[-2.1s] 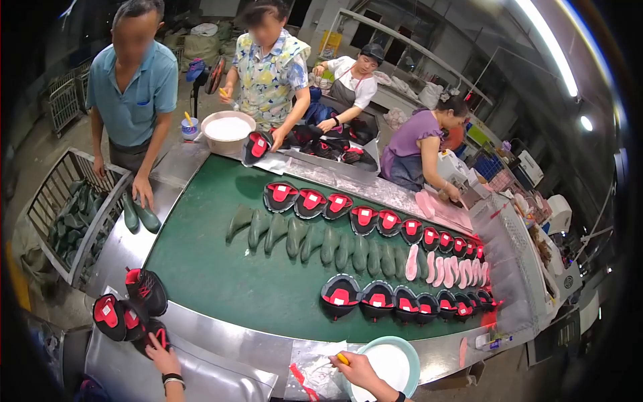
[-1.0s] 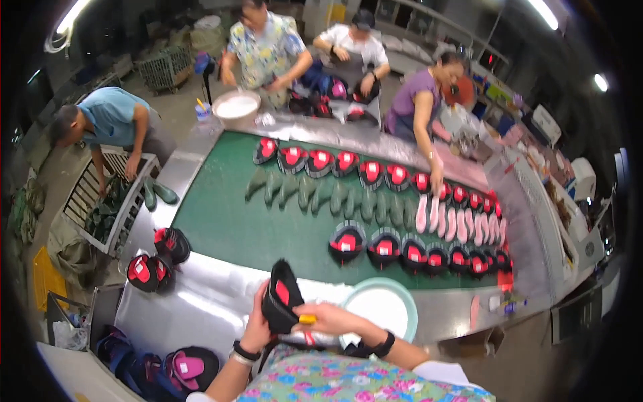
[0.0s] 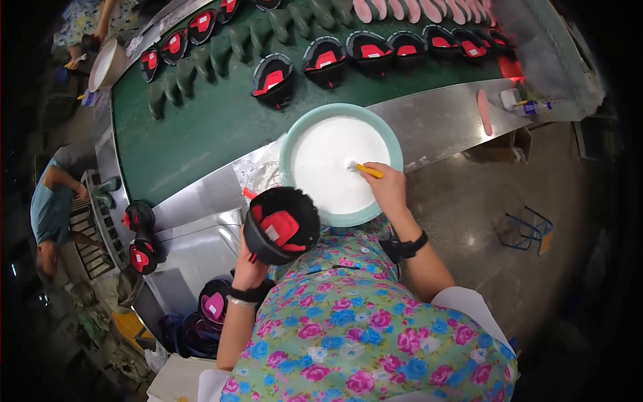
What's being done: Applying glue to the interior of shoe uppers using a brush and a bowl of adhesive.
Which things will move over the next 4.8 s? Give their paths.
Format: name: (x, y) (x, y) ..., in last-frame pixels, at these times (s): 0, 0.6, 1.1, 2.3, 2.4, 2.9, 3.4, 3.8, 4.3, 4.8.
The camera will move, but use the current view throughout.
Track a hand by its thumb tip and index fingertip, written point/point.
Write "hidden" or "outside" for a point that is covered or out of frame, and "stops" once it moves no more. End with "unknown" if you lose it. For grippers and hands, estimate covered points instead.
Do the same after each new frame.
yellow-handled glue brush: (366, 170) (349, 169) (319, 191) (325, 164) (314, 165) (222, 175) (183, 177) (200, 230) (329, 177) (324, 178)
black shoe upper with red lining: (281, 225) (289, 204) (250, 194) (225, 106) (229, 99) stops
black shoe upper with red lining: (140, 217) (140, 217) (140, 217) (140, 217) (140, 217) (134, 229) (145, 201) (158, 252) (222, 291) (240, 265)
left hand: (262, 241)/(255, 217) (275, 214)/(262, 184) (240, 206)/(236, 184) (239, 130)/(224, 122) (241, 135)/(226, 131) (138, 225)/(128, 227) (185, 207)/(183, 199) (194, 242)/(168, 219) (229, 303)/(211, 271) (232, 280)/(226, 254)
right hand: (364, 173)/(367, 165) (339, 167)/(351, 171) (318, 192)/(327, 188) (327, 159)/(330, 160) (314, 157)/(319, 158) (203, 144)/(211, 146) (172, 191)/(178, 178) (200, 251)/(203, 235) (322, 166)/(329, 173) (321, 180)/(325, 176)

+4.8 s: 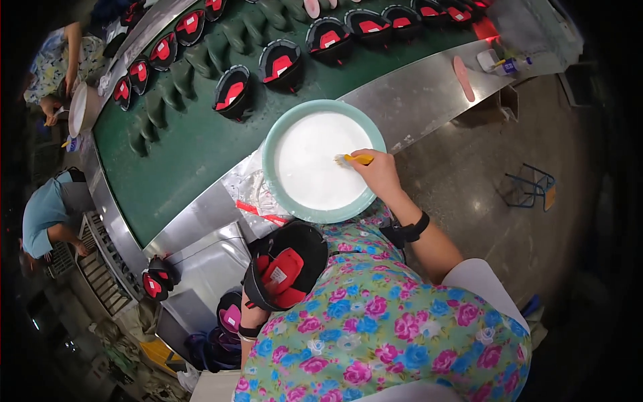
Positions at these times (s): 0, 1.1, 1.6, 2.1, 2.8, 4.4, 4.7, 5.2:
yellow-handled glue brush: (355, 159) (315, 209) (251, 208) (303, 164) (208, 203) (237, 270) (261, 214) (310, 176)
black shoe upper with red lining: (285, 266) (261, 201) (250, 226) (235, 199) (220, 101) stops
black shoe upper with red lining: (164, 274) (164, 274) (164, 274) (164, 274) (164, 274) (223, 239) (238, 254) (259, 239)
left hand: (275, 286)/(261, 259) (253, 224)/(235, 201) (225, 231)/(238, 221) (218, 208)/(222, 198) (173, 229)/(166, 235) (229, 270)/(192, 237) (235, 278)/(207, 254) (241, 265)/(237, 247)
right hand: (352, 161)/(355, 156) (308, 206)/(318, 204) (258, 209)/(256, 200) (301, 158)/(308, 162) (185, 182)/(199, 190) (232, 284)/(226, 271) (245, 226)/(253, 215) (306, 182)/(308, 173)

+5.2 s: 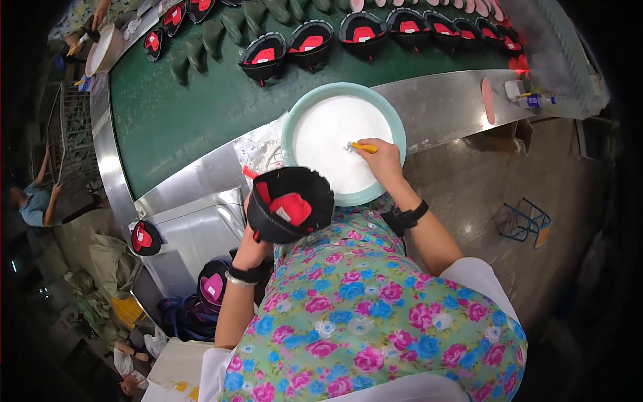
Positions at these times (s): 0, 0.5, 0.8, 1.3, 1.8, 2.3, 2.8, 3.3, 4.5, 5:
yellow-handled glue brush: (363, 148) (352, 150) (344, 175) (331, 157) (296, 149) (340, 147) (208, 153) hidden (336, 158) (302, 179)
black shoe upper with red lining: (289, 205) (300, 185) (281, 174) (261, 181) (276, 210) (218, 89) hidden hidden (236, 74) (236, 74)
black shoe upper with red lining: (146, 238) (146, 238) (146, 238) (146, 238) (146, 238) (146, 238) (137, 239) (147, 186) (249, 265) (272, 209)
left hand: (272, 228)/(270, 207) (287, 201)/(270, 167) (272, 200)/(247, 166) (238, 193)/(241, 178) (253, 195)/(268, 180) (231, 108)/(214, 105) (150, 244)/(150, 262) (166, 207)/(150, 195) (239, 280)/(244, 254) (257, 220)/(257, 199)
right hand: (358, 153)/(361, 145) (347, 152)/(352, 148) (339, 171)/(348, 177) (322, 164)/(328, 156) (294, 145)/(304, 143) (342, 136)/(347, 140) (195, 147)/(204, 147) unknown

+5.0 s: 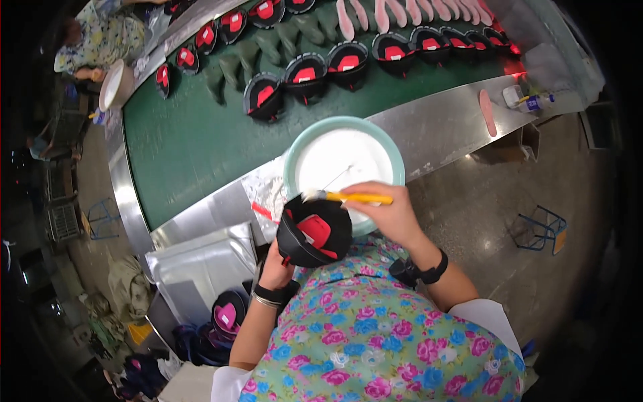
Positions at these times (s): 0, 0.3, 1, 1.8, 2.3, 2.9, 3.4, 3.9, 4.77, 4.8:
yellow-handled glue brush: (347, 197) (360, 185) (337, 175) (355, 172) (328, 181) (241, 209) (207, 251) (202, 263) (189, 292) (192, 294)
black shoe upper with red lining: (313, 231) (314, 221) (269, 221) (229, 167) (249, 113) stops
blue shoe upper with pink lining: (229, 313) (229, 313) (229, 313) (229, 313) (229, 313) (229, 313) (234, 297) (214, 255) (189, 271) (191, 270)
blue shoe upper with pink lining: hidden hidden hidden hidden hidden hidden (221, 314) (187, 274) stops
blue shoe upper with pink laces: hidden hidden hidden hidden hidden hidden (223, 322) (184, 284) (190, 311) (190, 311)
left hand: (295, 244)/(293, 223) (296, 237)/(289, 208) (251, 225)/(255, 210) (229, 183)/(227, 172) (248, 176)/(246, 170) (224, 340)/(220, 346) (230, 320)/(221, 331) (197, 279)/(185, 288) (188, 296)/(161, 271) (191, 296)/(164, 270)
right hand: (355, 199)/(354, 186) (359, 187)/(363, 182) (333, 182)/(336, 177) (357, 164)/(360, 168) (329, 173)/(332, 173) (222, 202)/(229, 204) (206, 258)/(207, 253) (197, 275)/(214, 261) (190, 308)/(190, 294) (192, 308)/(193, 295)

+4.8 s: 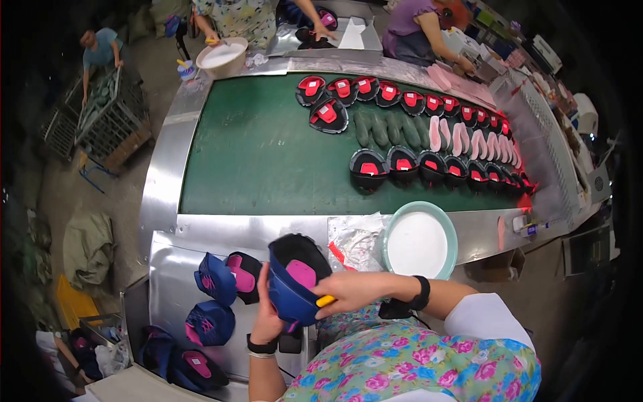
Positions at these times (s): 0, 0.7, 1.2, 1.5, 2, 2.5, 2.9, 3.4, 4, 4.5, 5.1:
yellow-handled glue brush: (325, 300) (445, 259) (437, 257) (440, 257) (429, 249) (434, 256) (426, 255) (433, 255) (442, 269) (447, 261) (435, 246)
blue shoe upper with pink lining: (298, 278) (401, 323) (393, 308) (404, 304) (392, 294) (410, 307) (395, 285) (411, 278) (424, 247) (413, 253) (429, 286)
left hand: (303, 306)/(265, 264) (356, 353)/(363, 333) (347, 360)/(352, 342) (368, 336)/(368, 320) (353, 331)/(349, 307) (349, 326)/(339, 303) (345, 305)/(338, 287) (364, 282)/(365, 274) (373, 257)/(367, 242) (355, 258)/(356, 250) (382, 277)/(390, 275)
right hand: (320, 317)/(316, 304) (442, 258)/(443, 257) (435, 257)/(436, 255) (439, 255)/(440, 254) (429, 253)/(431, 249) (431, 256)/(431, 253) (425, 257)/(426, 253) (435, 257)/(435, 250) (444, 263)/(443, 270) (448, 259)/(448, 260) (436, 250)/(435, 247)

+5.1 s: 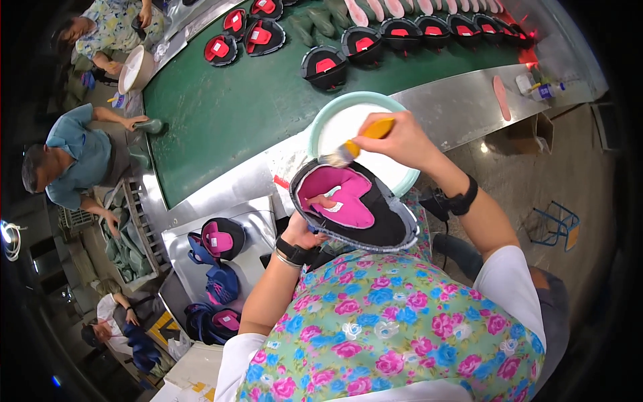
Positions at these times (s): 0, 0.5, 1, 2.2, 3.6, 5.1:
yellow-handled glue brush: (356, 144) (400, 131) (355, 150) (233, 229) (357, 182) (363, 215)
blue shoe upper with pink lining: (352, 205) (260, 144) (225, 127) stops
blue shoe upper with pink lining: (216, 240) (216, 240) (216, 240) (227, 182) (325, 227) (282, 190)
left hand: (321, 196)/(334, 190) (246, 165)/(249, 156) (225, 145)/(218, 139) (222, 200)/(221, 187) (311, 238)/(298, 209) (263, 211)/(253, 197)
right hand: (356, 149)/(360, 145) (403, 120)/(406, 126) (357, 140)/(361, 143) (237, 223)/(235, 218) (360, 187)/(359, 173) (364, 220)/(366, 217)

